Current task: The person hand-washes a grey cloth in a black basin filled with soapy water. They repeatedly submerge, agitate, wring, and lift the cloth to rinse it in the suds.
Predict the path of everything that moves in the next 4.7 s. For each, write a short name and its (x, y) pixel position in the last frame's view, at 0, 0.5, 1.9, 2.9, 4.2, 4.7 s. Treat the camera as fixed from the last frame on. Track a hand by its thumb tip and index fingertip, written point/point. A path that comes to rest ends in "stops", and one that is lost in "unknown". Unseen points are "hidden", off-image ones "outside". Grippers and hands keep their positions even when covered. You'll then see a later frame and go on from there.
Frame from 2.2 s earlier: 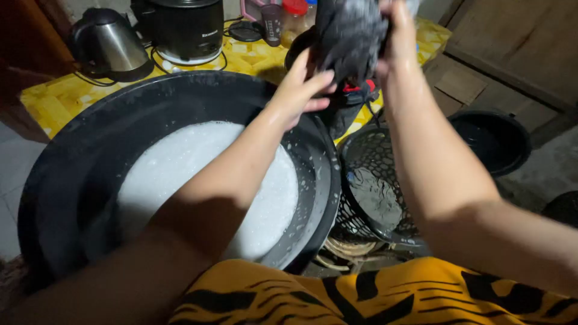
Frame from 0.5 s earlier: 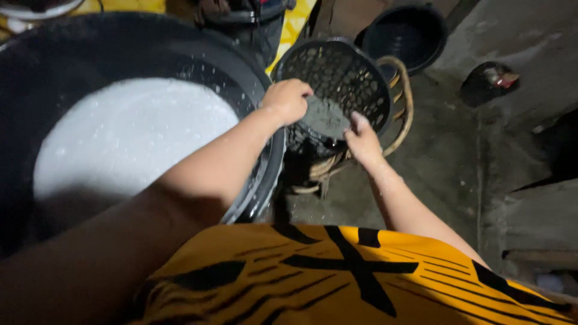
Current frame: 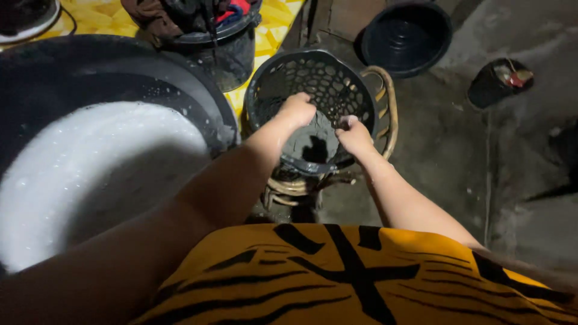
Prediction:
grey cloth: (312, 140) (325, 110) (323, 87) (300, 60) (166, 126) (143, 108)
left hand: (311, 106)/(311, 99) (299, 112)/(300, 100) (298, 113)/(302, 113) (272, 48)/(273, 57) (180, 102)/(174, 88) (170, 123)/(152, 107)
right hand: (337, 131)/(343, 120) (337, 138)/(339, 139) (331, 111)/(329, 114) unknown

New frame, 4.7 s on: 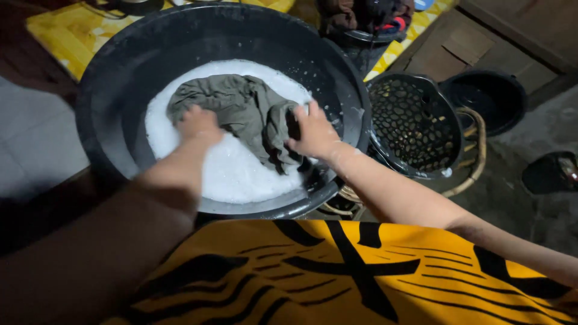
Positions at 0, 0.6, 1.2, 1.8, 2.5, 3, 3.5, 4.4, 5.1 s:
grey cloth: (242, 110) (224, 102) (211, 123) (254, 94) (261, 115) (252, 114) (221, 119) (234, 132) (226, 119)
left hand: (225, 134)/(212, 119) (223, 153)/(216, 137) (221, 107)/(234, 109) (194, 56)/(191, 48) (270, 135)/(271, 141) (270, 135)/(254, 118) (180, 108)/(165, 100) (201, 140)/(186, 112) (239, 167)/(233, 125)
right hand: (288, 151)/(289, 128) (280, 150)/(269, 122) (232, 107)/(218, 85) (327, 123)/(337, 101) (280, 173)/(269, 167) (314, 114)/(328, 91) (250, 162)/(258, 123) (265, 125)/(258, 121) (267, 146)/(263, 122)

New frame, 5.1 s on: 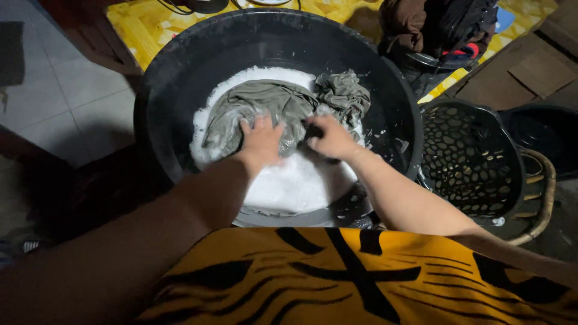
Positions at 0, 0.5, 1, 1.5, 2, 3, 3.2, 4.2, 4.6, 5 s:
grey cloth: (275, 110) (282, 115) (284, 86) (280, 97) (281, 106) (277, 94) (276, 96) (315, 98) (284, 121) (261, 118)
left hand: (282, 158)/(281, 116) (253, 86)/(260, 88) (196, 43)/(202, 43) (276, 136)/(279, 103) (270, 141)/(267, 128) (250, 82)/(239, 63) (258, 134)/(244, 103) (258, 95)/(258, 87) (229, 85)/(221, 79) (299, 191)/(306, 163)
right hand: (311, 141)/(310, 117) (328, 149)/(321, 116) (381, 72)/(383, 62) (319, 143)/(309, 118) (298, 180)/(289, 172) (334, 124)/(343, 96) (325, 148)/(330, 113) (410, 53)/(396, 54) (360, 115)/(352, 118) (322, 139)/(333, 116)

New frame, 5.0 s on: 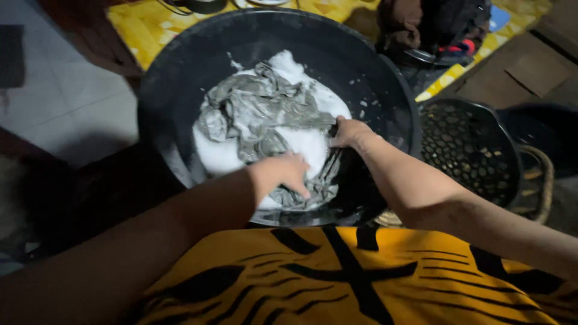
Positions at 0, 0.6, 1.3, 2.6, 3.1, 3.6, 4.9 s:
grey cloth: (266, 122) (278, 115) (281, 118) (284, 119) (283, 116) (280, 119) (301, 122)
left hand: (304, 196)/(311, 168) (295, 147)/(299, 132) (281, 168)/(266, 161) (291, 117)/(293, 117) (302, 115)/(302, 120) (260, 68)/(261, 73) (292, 87)/(282, 87)
right hand: (328, 144)/(339, 120) (330, 145)/(339, 146) (328, 135)/(335, 131) (316, 145)/(317, 135) (309, 125)/(309, 114) (312, 127)/(314, 122) (387, 80)/(356, 83)

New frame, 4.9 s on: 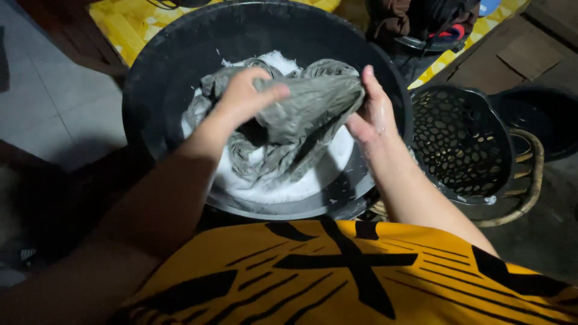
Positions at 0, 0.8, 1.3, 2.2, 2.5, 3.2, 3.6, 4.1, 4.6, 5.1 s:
grey cloth: (289, 113) (291, 115) (291, 114) (272, 109) (278, 116) (282, 117) (264, 106) (266, 105) (272, 108) (264, 102)
left hand: (279, 77)/(269, 79) (286, 59)/(287, 76) (264, 68)/(267, 69) (248, 95)/(255, 85) (267, 95)/(270, 99) (262, 95)/(260, 97) (300, 178)/(299, 146) (281, 175)/(267, 131) (290, 136)/(277, 119) (328, 108)/(320, 107)
right hand: (370, 68)/(341, 71) (355, 70)/(330, 76) (367, 87)/(366, 95) (291, 126)/(290, 126) (323, 96)/(312, 98) (336, 103)/(331, 101) (305, 140)/(302, 123) (299, 176)/(296, 141) (319, 113)/(315, 106) (325, 89)/(305, 93)

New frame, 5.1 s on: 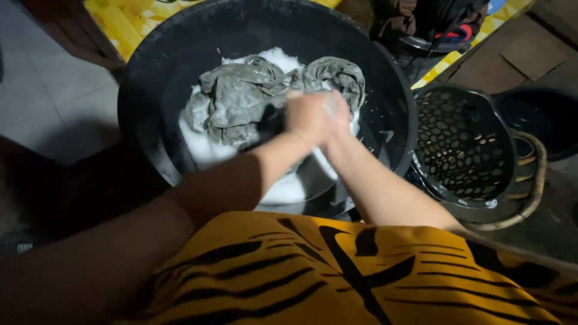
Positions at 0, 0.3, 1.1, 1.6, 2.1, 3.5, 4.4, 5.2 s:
grey cloth: (266, 99) (292, 106) (285, 106) (276, 88) (264, 94) (270, 104) (267, 98) (285, 102)
left hand: (331, 106)/(323, 105) (296, 71)/(293, 78) (299, 51)/(286, 67) (335, 114)/(328, 77) (328, 92)/(315, 95) (285, 172)/(280, 129) (311, 112)/(302, 102) (277, 83)/(280, 87)
right hand: (328, 87)/(308, 91) (351, 68)/(334, 70) (314, 104)/(314, 97) (389, 66)/(358, 62) (332, 90)/(318, 93) (305, 165)/(296, 132) (336, 88)/(331, 89) (342, 82)/(328, 86)

